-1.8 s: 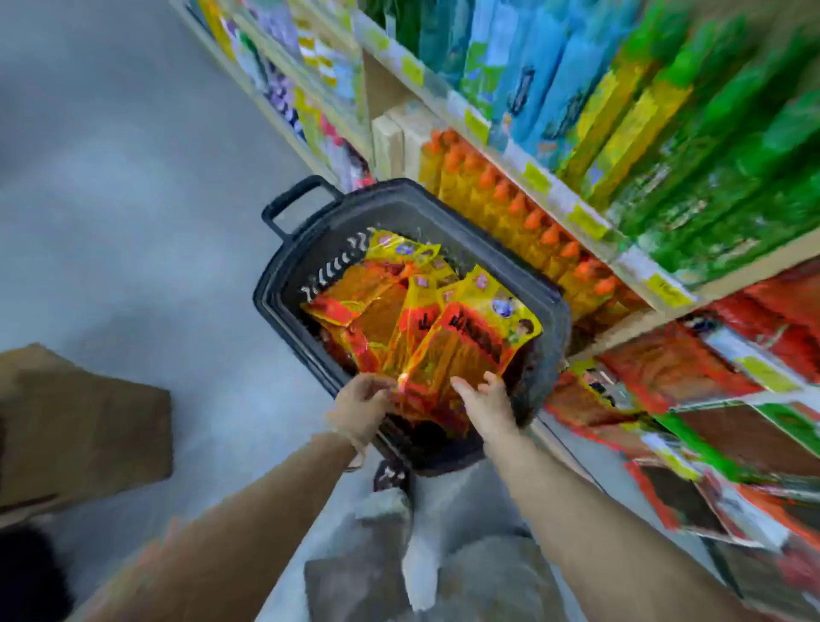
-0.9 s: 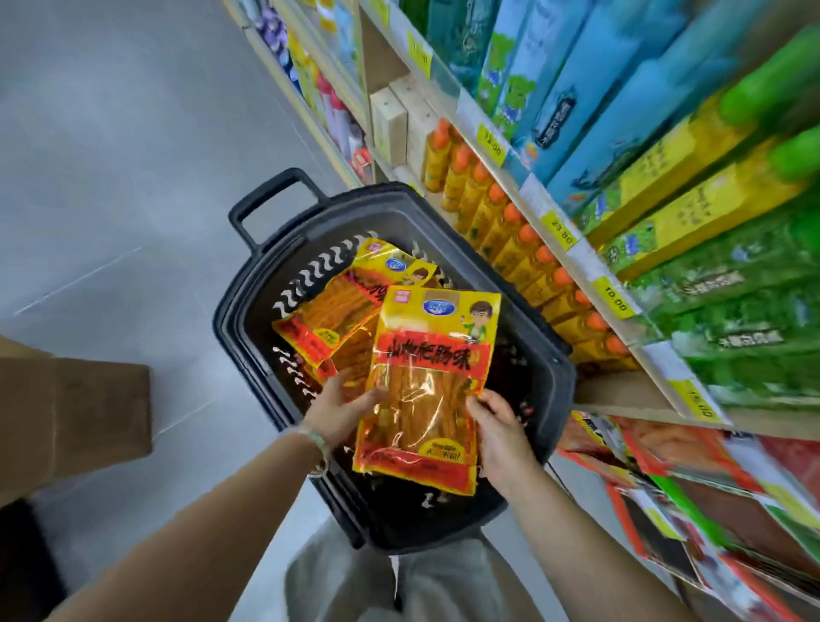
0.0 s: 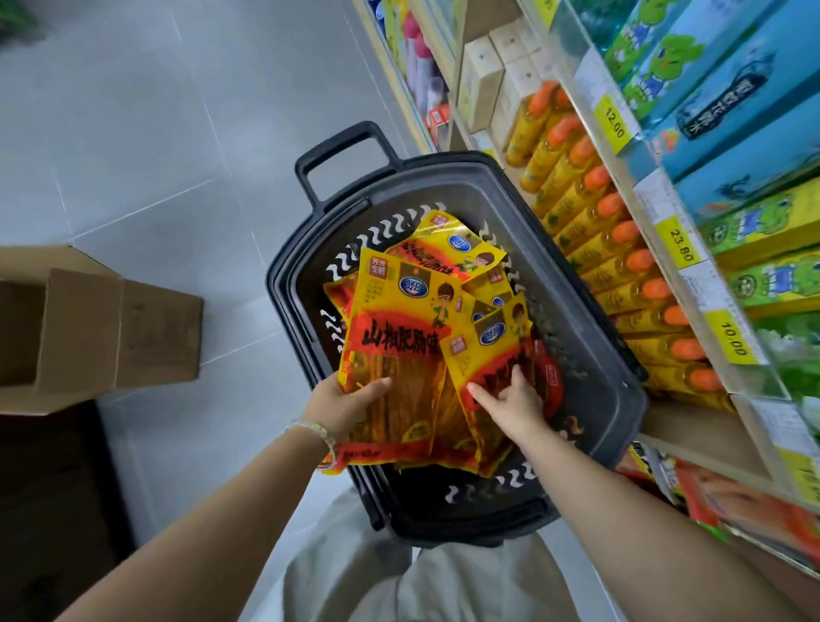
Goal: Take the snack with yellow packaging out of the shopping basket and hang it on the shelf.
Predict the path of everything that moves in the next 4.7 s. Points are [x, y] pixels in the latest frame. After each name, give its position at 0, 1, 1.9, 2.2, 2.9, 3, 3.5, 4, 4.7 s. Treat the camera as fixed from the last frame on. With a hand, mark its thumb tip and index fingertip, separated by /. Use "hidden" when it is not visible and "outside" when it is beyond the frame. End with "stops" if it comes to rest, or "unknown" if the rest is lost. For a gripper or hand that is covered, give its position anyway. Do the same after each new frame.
yellow snack packet: [395, 362] [411, 423] outside hidden hidden hidden hidden hidden hidden
yellow snack packet: [491, 378] [506, 424] hidden hidden hidden hidden hidden hidden hidden
left hand: [389, 376]/[382, 376] [446, 493]/[443, 409] outside unknown
right hand: [470, 382]/[519, 363] [489, 407]/[592, 378] unknown

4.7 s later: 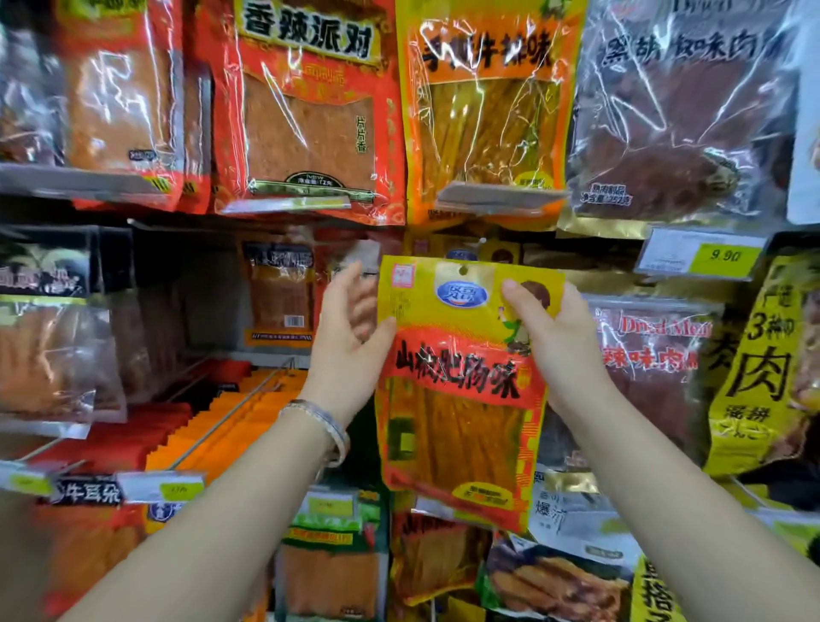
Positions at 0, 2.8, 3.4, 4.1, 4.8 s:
left hand: [392, 315]/[370, 262] outside outside outside outside
right hand: [504, 278]/[506, 289] outside outside outside outside

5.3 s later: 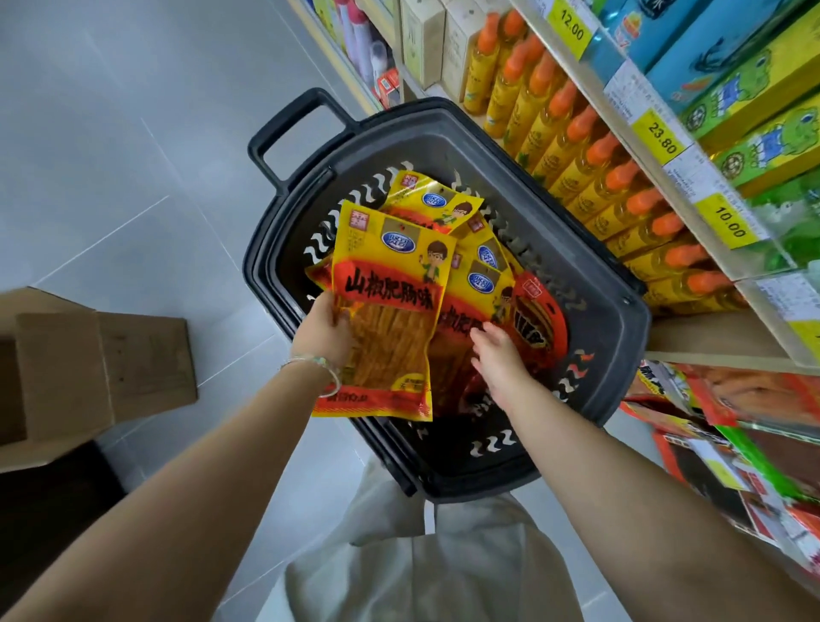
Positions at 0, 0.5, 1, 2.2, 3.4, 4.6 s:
yellow snack packet: [384, 314] [382, 314] [429, 316] hidden hidden hidden
yellow snack packet: [464, 327] [473, 338] [522, 387] hidden hidden hidden
left hand: [342, 310]/[345, 301] [344, 302]/[348, 313] [423, 303]/[421, 288] unknown
right hand: [472, 330]/[481, 323] [474, 321]/[505, 323] [584, 416]/[598, 399] unknown

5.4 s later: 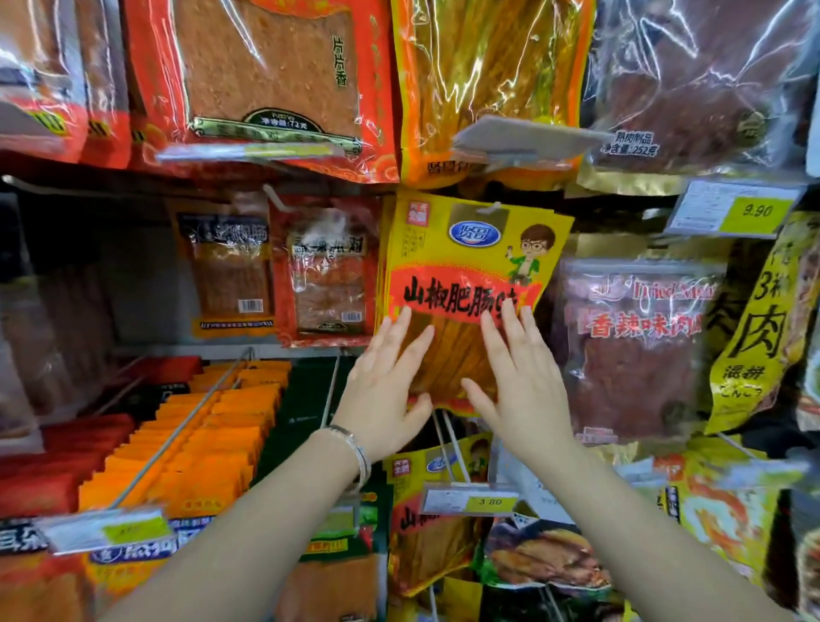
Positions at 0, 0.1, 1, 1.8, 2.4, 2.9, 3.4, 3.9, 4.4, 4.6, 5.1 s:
yellow snack packet: [464, 301] [453, 297] [306, 388] stops
left hand: [427, 391]/[431, 323] [425, 391]/[424, 323] [303, 539]/[322, 516] unknown
right hand: [466, 381]/[487, 314] [464, 369]/[479, 304] [427, 554]/[414, 540] unknown

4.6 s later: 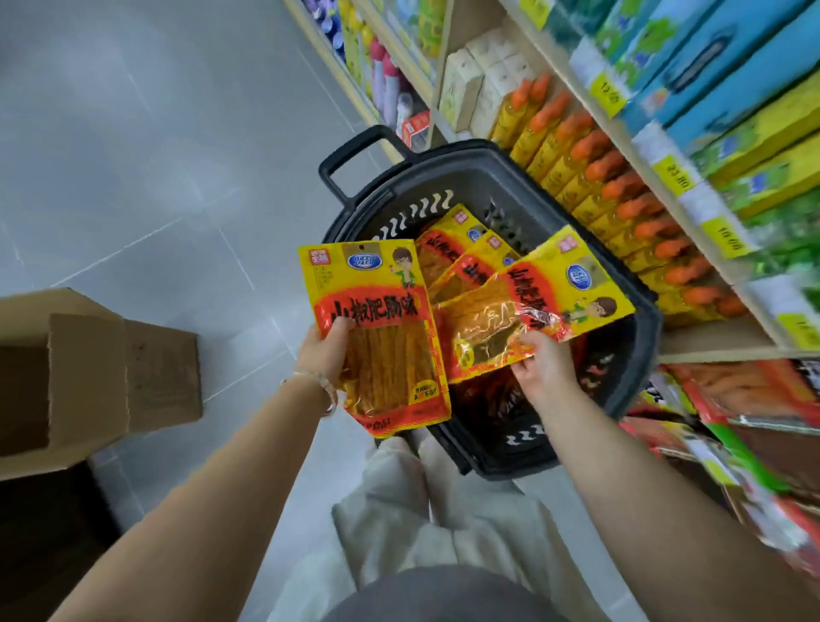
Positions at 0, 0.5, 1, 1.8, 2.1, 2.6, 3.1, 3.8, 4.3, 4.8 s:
yellow snack packet: [378, 336] [625, 360] outside hidden hidden hidden hidden hidden hidden hidden
yellow snack packet: [528, 308] outside outside hidden hidden hidden hidden hidden hidden hidden
left hand: [351, 314]/[350, 322] [607, 329]/[584, 307] unknown
right hand: [515, 335]/[523, 319] outside unknown

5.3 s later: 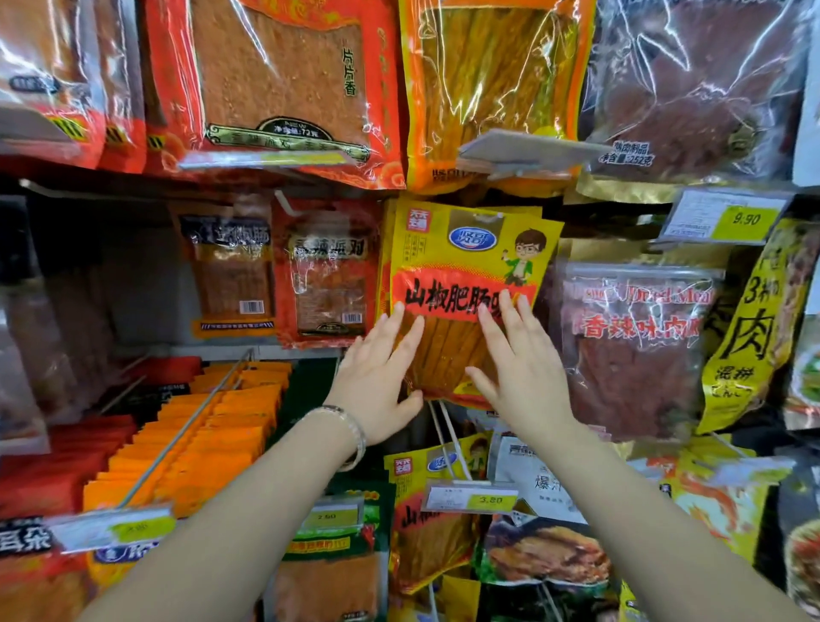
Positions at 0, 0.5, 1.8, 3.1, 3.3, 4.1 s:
right hand: [472, 371]/[487, 308] [457, 351]/[463, 309] outside outside outside outside

